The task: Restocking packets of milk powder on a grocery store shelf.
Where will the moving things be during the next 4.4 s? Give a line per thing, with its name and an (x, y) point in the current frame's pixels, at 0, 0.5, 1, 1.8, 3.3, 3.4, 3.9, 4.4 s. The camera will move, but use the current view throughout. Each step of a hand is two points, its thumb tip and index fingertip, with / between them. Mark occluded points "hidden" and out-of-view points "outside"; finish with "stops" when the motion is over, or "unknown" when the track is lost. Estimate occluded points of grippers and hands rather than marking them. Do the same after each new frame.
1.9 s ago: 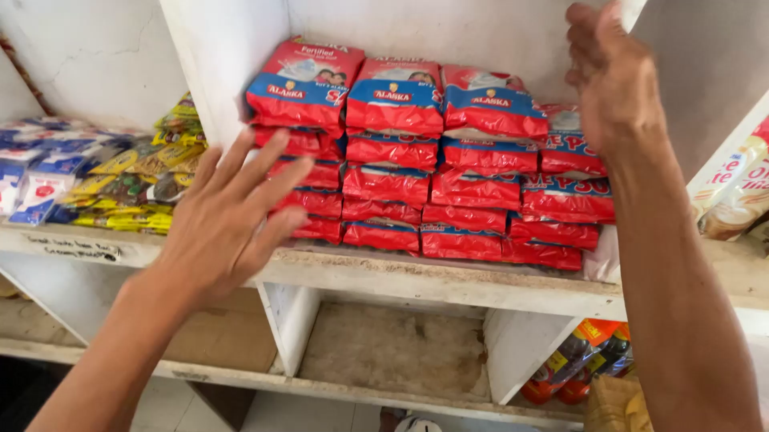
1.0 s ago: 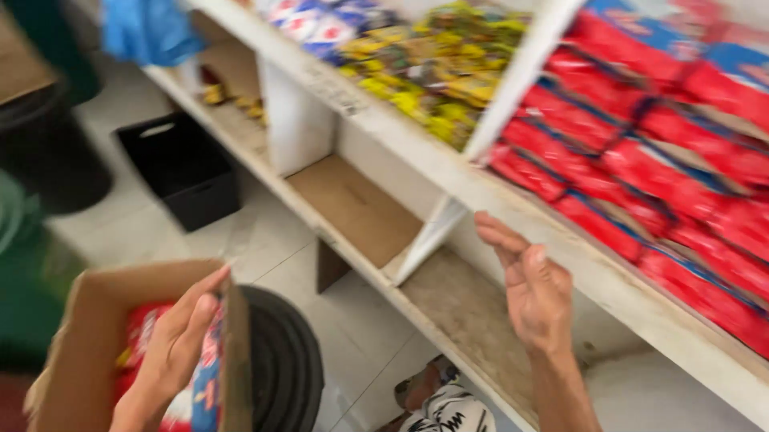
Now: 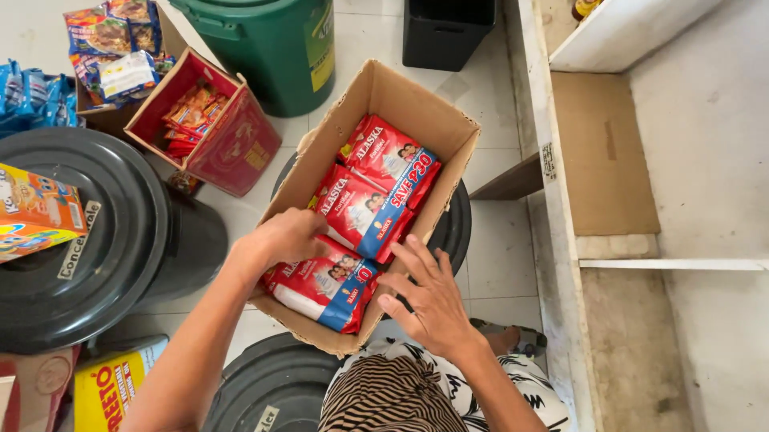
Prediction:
red and blue Alaska milk powder packet: (324, 286) (338, 273) (348, 272) (410, 223) (496, 266) (503, 267) (534, 296) (505, 228)
left hand: (326, 248)/(325, 232) (307, 297)/(333, 276) (339, 269)/(346, 263) (403, 267)/(406, 247) (469, 186)/(474, 197) (478, 185)/(483, 195) (515, 211)/(525, 205) (455, 172)/(465, 166)
right hand: (383, 300)/(384, 282) (390, 290)/(390, 275) (394, 286)/(393, 269) (491, 259)/(429, 228) (543, 284)/(535, 265) (548, 287)/(543, 269) (610, 319)/(639, 303) (540, 284)/(560, 280)

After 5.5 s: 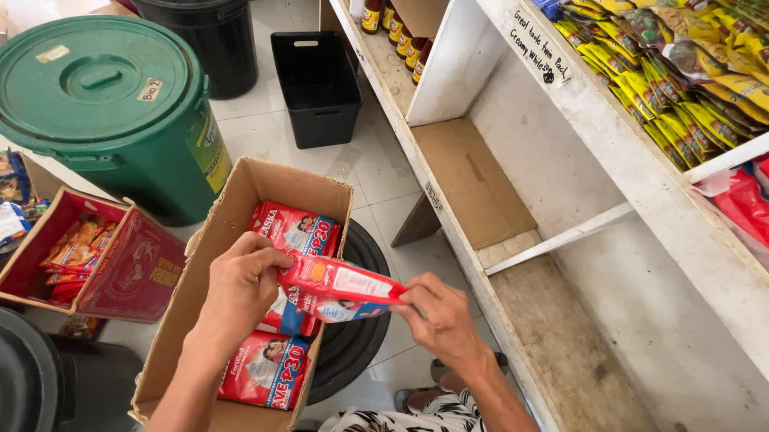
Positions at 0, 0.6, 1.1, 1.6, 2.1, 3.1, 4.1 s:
red and blue Alaska milk powder packet: (341, 289) (344, 284) (423, 292) (568, 331) (614, 367) (562, 369) (578, 389)
left hand: (267, 264)/(287, 260) (297, 279)/(298, 262) (392, 265)/(403, 257) (582, 302)/(589, 298) (652, 355)/(672, 343) (714, 329)/(752, 278) (627, 330)/(609, 333)
right hand: (394, 307)/(404, 301) (397, 293)/(401, 287) (475, 331)/(481, 323) (560, 375)/(588, 347) (603, 384)/(608, 372) (565, 409)/(550, 350) (541, 406)/(547, 368)

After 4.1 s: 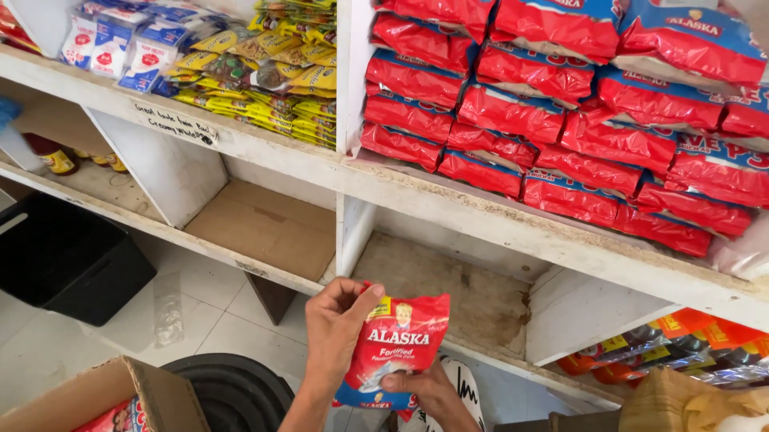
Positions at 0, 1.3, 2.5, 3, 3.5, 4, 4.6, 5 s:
red and blue Alaska milk powder packet: (394, 349) (378, 323) (488, 154) (483, 155) (484, 157) (481, 158) (487, 160) (477, 154)
left hand: (377, 288)/(372, 298) (371, 355)/(352, 299) (425, 152)/(419, 115) (410, 133)/(407, 126) (420, 136)/(430, 126) (434, 117)/(414, 99) (417, 122)/(446, 113) (411, 118)/(435, 116)
right hand: (388, 382)/(384, 343) (410, 308)/(417, 309) (565, 168)/(577, 143) (558, 177)/(567, 159) (567, 168)/(578, 153) (552, 150)/(560, 146) (569, 134)/(580, 124) (550, 157)/(555, 148)

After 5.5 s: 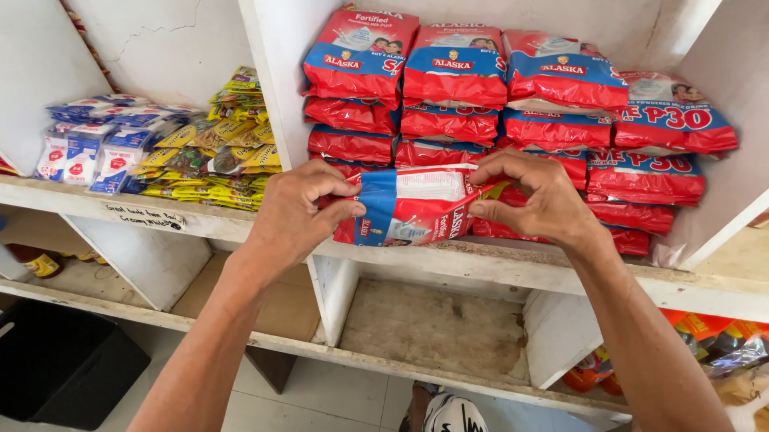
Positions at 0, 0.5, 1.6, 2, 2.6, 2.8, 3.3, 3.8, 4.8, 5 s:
red and blue Alaska milk powder packet: (407, 206) (405, 205) (399, 205) (416, 208) (440, 212) (440, 211) (421, 209) (421, 208) (415, 193) (415, 204)
left hand: (361, 210)/(354, 191) (353, 197)/(342, 193) (388, 213)/(364, 175) (403, 218)/(393, 188) (432, 230)/(449, 179) (429, 232)/(440, 196) (397, 224)/(386, 198) (405, 230)/(381, 157) (399, 245)/(388, 154) (414, 241)/(391, 163)
right hand: (474, 212)/(476, 179) (477, 196)/(487, 176) (417, 219)/(416, 187) (457, 213)/(467, 185) (470, 199)/(479, 189) (472, 199)/(485, 190) (478, 200)/(485, 190) (481, 194)/(487, 186) (432, 148)/(445, 138) (395, 127)/(405, 111)

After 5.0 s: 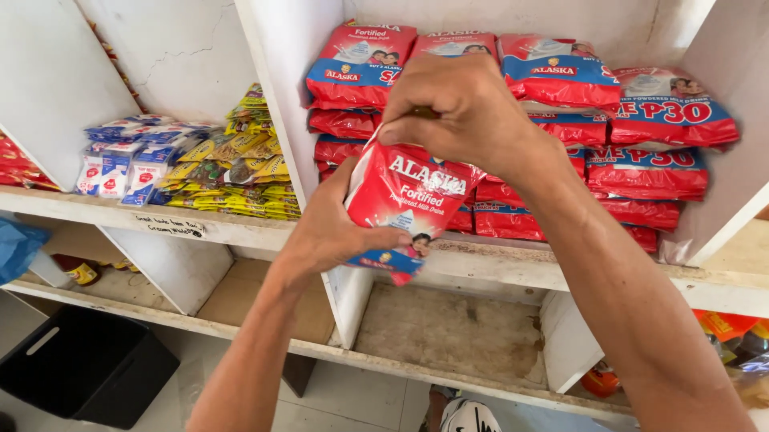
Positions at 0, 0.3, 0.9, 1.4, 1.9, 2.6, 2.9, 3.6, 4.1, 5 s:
red and blue Alaska milk powder packet: (408, 204) (401, 255) (369, 318) (383, 346) (384, 360) (379, 350) (383, 350) (398, 351) (386, 345) (398, 377)
left hand: (408, 240)/(385, 165) (401, 278)/(392, 239) (365, 335)/(370, 308) (378, 363)/(383, 338) (385, 391)/(386, 348) (394, 380)/(383, 339) (398, 378)/(387, 339) (412, 379)/(391, 339) (391, 363)/(379, 334) (383, 371)/(398, 357)
right hand: (385, 131)/(394, 115) (337, 167)/(322, 139) (397, 342)/(414, 268) (369, 348)/(372, 278) (398, 302)/(381, 290) (380, 351)/(402, 305) (390, 324)/(405, 304) (410, 295)/(413, 297) (458, 324)/(455, 325) (411, 364)/(423, 328)

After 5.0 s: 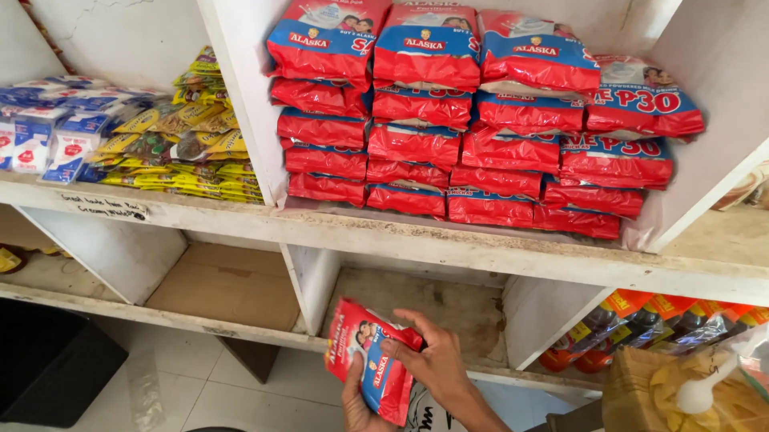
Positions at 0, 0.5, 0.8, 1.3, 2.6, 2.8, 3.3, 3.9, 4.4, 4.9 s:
red and blue Alaska milk powder packet: (373, 359) (350, 335) (357, 299) (446, 255) (640, 35) (631, 40) (639, 40) (631, 65) (634, 70) (638, 65)
left hand: (357, 354)/(372, 339) (354, 341)/(344, 321) (373, 312)/(351, 289) (446, 276)/(430, 241) (619, 101)/(625, 76) (630, 141)/(636, 112) (609, 138)/(619, 123) (609, 137)/(609, 146) (638, 129)/(649, 111) (616, 141)/(638, 125)
right hand: (386, 345)/(398, 310) (405, 359)/(423, 309) (399, 384)/(409, 330) (487, 299)/(486, 267) (671, 40)/(681, 25) (663, 46)/(673, 34) (675, 88)/(672, 15) (600, 28)/(594, 18) (601, 27)/(597, 18) (602, 27)/(602, 13)

